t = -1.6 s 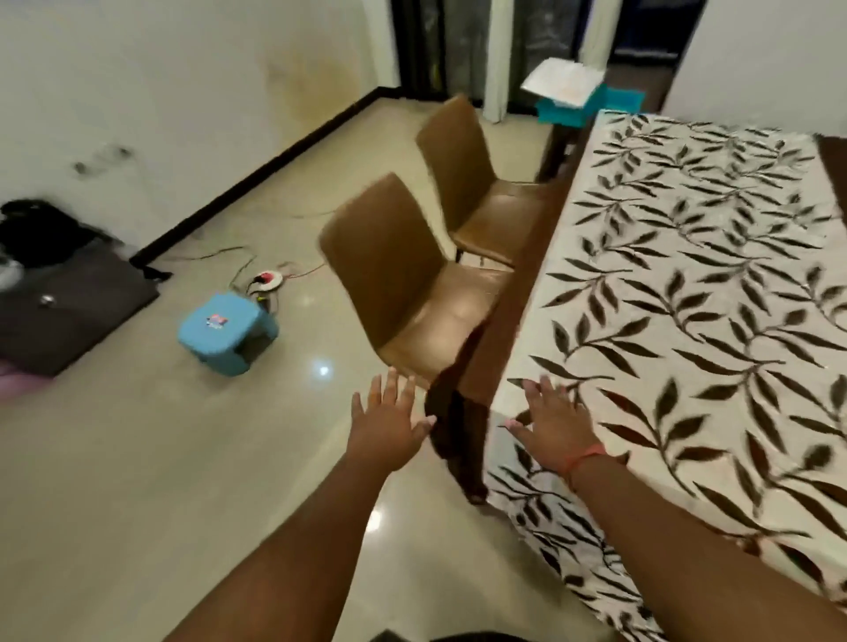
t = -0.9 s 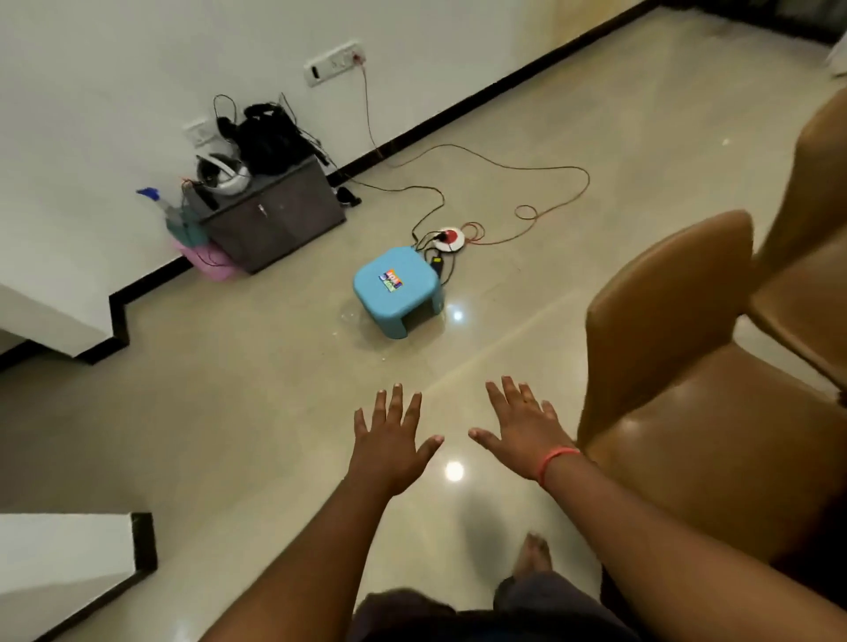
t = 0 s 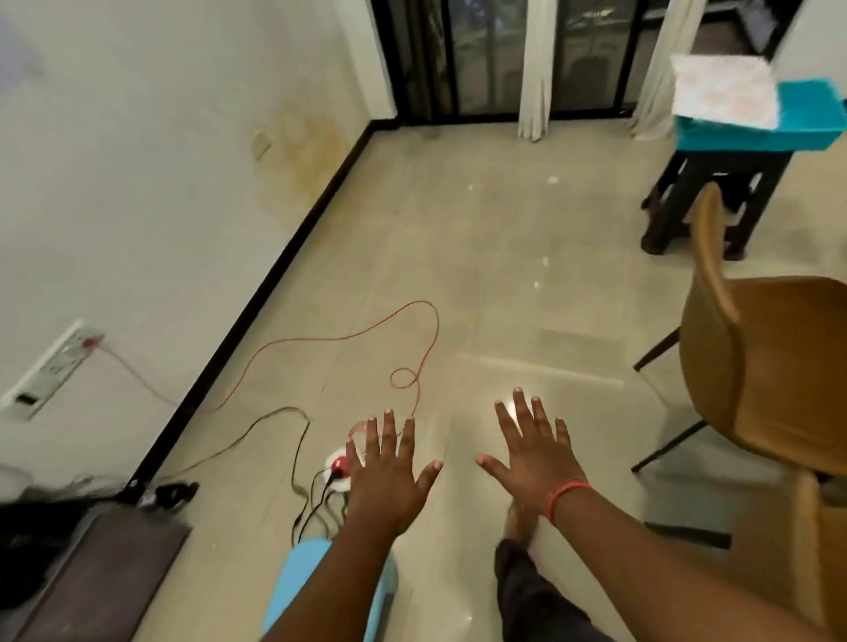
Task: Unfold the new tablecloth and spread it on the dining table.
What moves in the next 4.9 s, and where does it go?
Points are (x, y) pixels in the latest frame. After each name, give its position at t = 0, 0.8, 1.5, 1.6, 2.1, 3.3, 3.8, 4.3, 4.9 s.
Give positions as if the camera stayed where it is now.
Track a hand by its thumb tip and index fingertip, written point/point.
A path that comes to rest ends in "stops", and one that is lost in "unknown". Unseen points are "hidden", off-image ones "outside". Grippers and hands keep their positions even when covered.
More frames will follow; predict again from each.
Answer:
left hand: (436, 467)/(406, 422) (524, 159)/(517, 151) (728, 83)/(739, 71) (767, 78)/(783, 65) outside outside outside outside outside
right hand: (479, 458)/(501, 403) (561, 154)/(589, 152) (766, 86)/(804, 98) (808, 76)/outside outside outside outside outside outside

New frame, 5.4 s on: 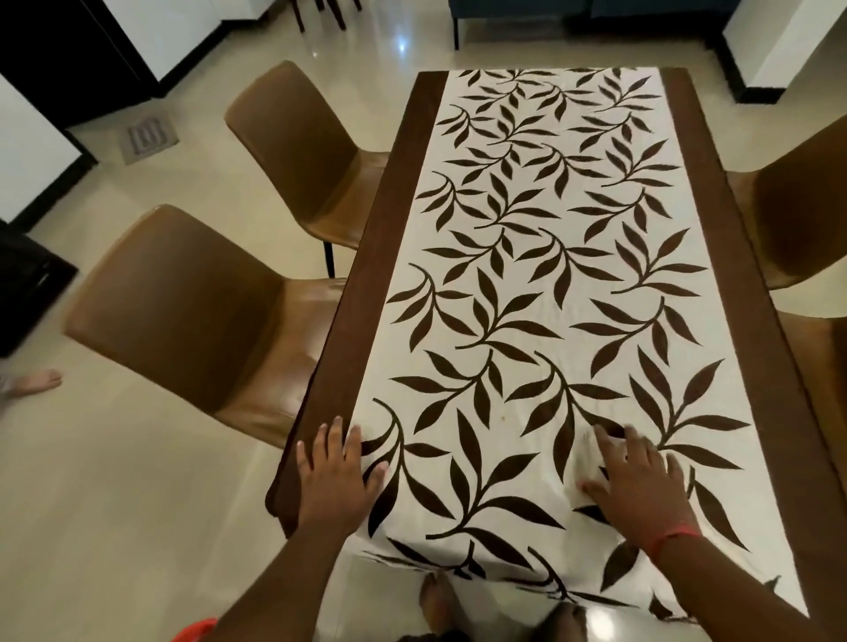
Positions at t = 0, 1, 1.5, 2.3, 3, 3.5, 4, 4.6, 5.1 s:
left hand: (382, 465)/(355, 437) (384, 490)/(355, 445) (384, 490)/(353, 448) (428, 496)/(409, 439) (541, 446)/(503, 412) (679, 449)/(620, 433) (728, 434)/(665, 394) outside/(809, 622) outside
right hand: (582, 478)/(602, 423) (564, 505)/(592, 442) (563, 507)/(590, 441) (591, 543)/(613, 470) (671, 465)/(697, 406) (763, 427)/(766, 369) (774, 416)/(758, 353) outside/(812, 433) outside

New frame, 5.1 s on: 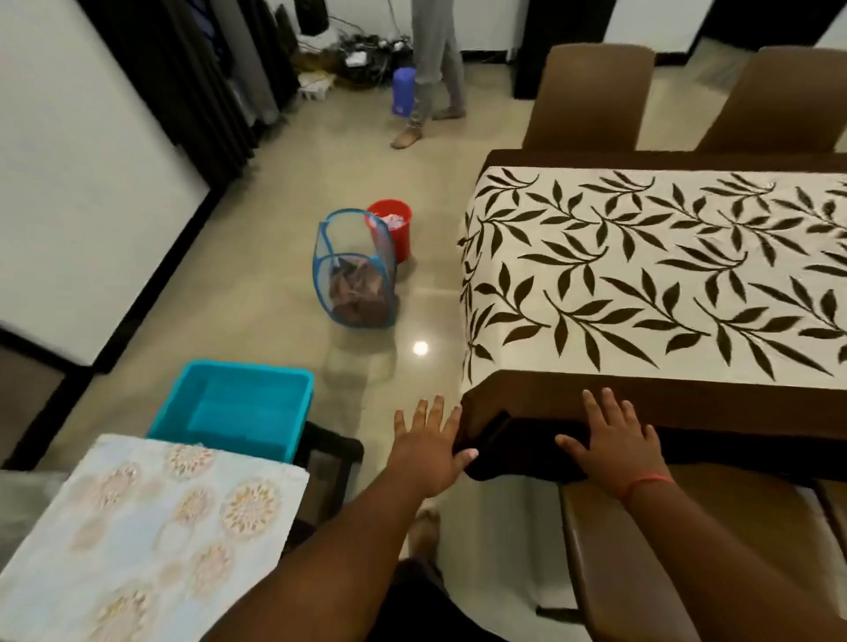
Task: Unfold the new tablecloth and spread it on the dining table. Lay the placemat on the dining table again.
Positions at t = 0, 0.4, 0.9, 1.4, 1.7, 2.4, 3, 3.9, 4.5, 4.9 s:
white placemat with gold and grey circles: (159, 543) (159, 543) (159, 543) (159, 543) (165, 554) (149, 515) (314, 458) (569, 396) (561, 295) (592, 254)
left hand: (473, 446)/(457, 401) (441, 551)/(415, 497) (219, 631)/(177, 593) (21, 572)/(9, 558) (10, 548)/outside outside (146, 467)/(143, 455) (428, 337)/(437, 330) (511, 237)/(519, 244) (555, 202)/(554, 205)
right hand: (559, 430)/(588, 388) (497, 520)/(514, 458) (347, 574)/(357, 502) (232, 557)/(282, 534) (263, 558)/(280, 564) (253, 532)/(262, 521) (500, 588)/(497, 551) (631, 452)/(644, 427) (617, 317)/(625, 313) (644, 284)/(646, 289)

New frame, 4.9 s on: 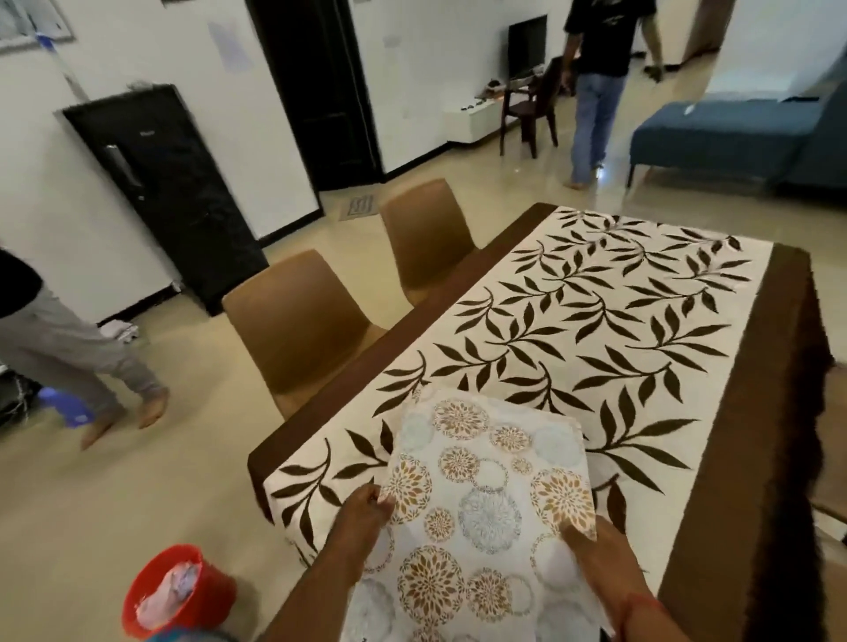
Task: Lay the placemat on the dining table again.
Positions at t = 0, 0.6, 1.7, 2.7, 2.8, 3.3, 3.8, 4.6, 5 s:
white placemat with gold and grey circles: (483, 523) (429, 441) (438, 446) (648, 622) (653, 622) (658, 620) (633, 592) (351, 401) (280, 366)
white placemat with gold and grey circles: hidden hidden hidden (520, 526) (521, 526) (509, 519) (497, 489) (497, 489) hidden
left hand: (394, 502)/(396, 506) (360, 413)/(365, 417) (378, 396)/(380, 406) (498, 504)/(501, 513) (495, 499)/(498, 508) (486, 486)/(486, 496) (481, 471)/(478, 479) (314, 373)/(321, 367) (241, 355)/(249, 350)
right hand: (565, 523)/(564, 516) (481, 486)/(501, 490) (504, 481)/(512, 476) outside outside outside outside (407, 418)/(416, 404) (327, 371)/(340, 356)

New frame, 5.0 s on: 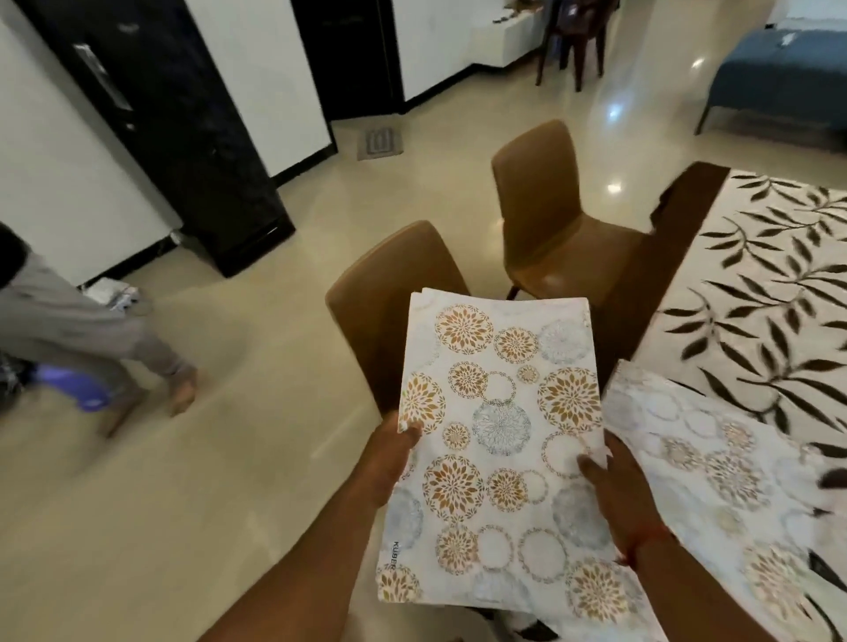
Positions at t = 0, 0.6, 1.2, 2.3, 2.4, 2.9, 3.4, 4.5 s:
white placemat with gold and grey circles: (498, 443) (263, 316) (247, 213) (398, 83) (412, 74) (497, 37) (599, 23) outside
left hand: (422, 420)/(427, 409) (202, 334)/(196, 319) (199, 224)/(194, 204) (363, 77)/(370, 74) (379, 68)/(386, 65) (470, 31)/(477, 29) (572, 15)/(580, 11) outside
right hand: (583, 456)/(591, 428) (321, 302)/(318, 282) (296, 212)/(297, 196) (426, 87)/(430, 75) (441, 77)/(445, 69) (524, 39)/(521, 38) (624, 29)/(623, 26) outside

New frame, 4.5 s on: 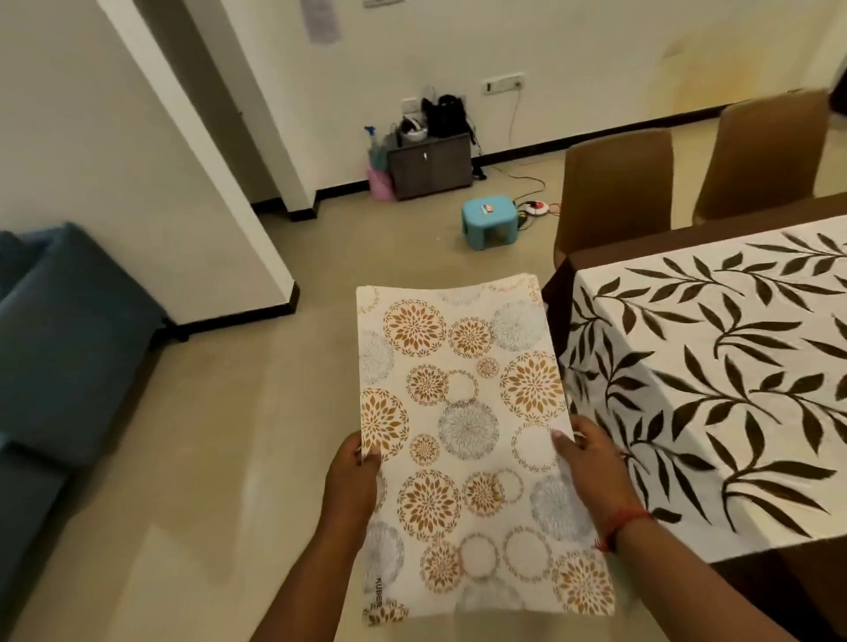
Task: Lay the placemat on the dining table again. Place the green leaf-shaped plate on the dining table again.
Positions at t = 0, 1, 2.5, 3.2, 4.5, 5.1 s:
white placemat with gold and grey circles: (470, 447) (700, 281) (799, 311) outside hidden hidden
left hand: (375, 447)/(382, 431) (654, 237)/(667, 236) (737, 265)/(739, 268) (819, 357)/(808, 356) (585, 162)/(583, 142) (468, 111)/(459, 104)
right hand: (555, 433)/(547, 419) (769, 321)/(776, 312) outside outside (603, 176)/(635, 162) (483, 114)/(497, 105)

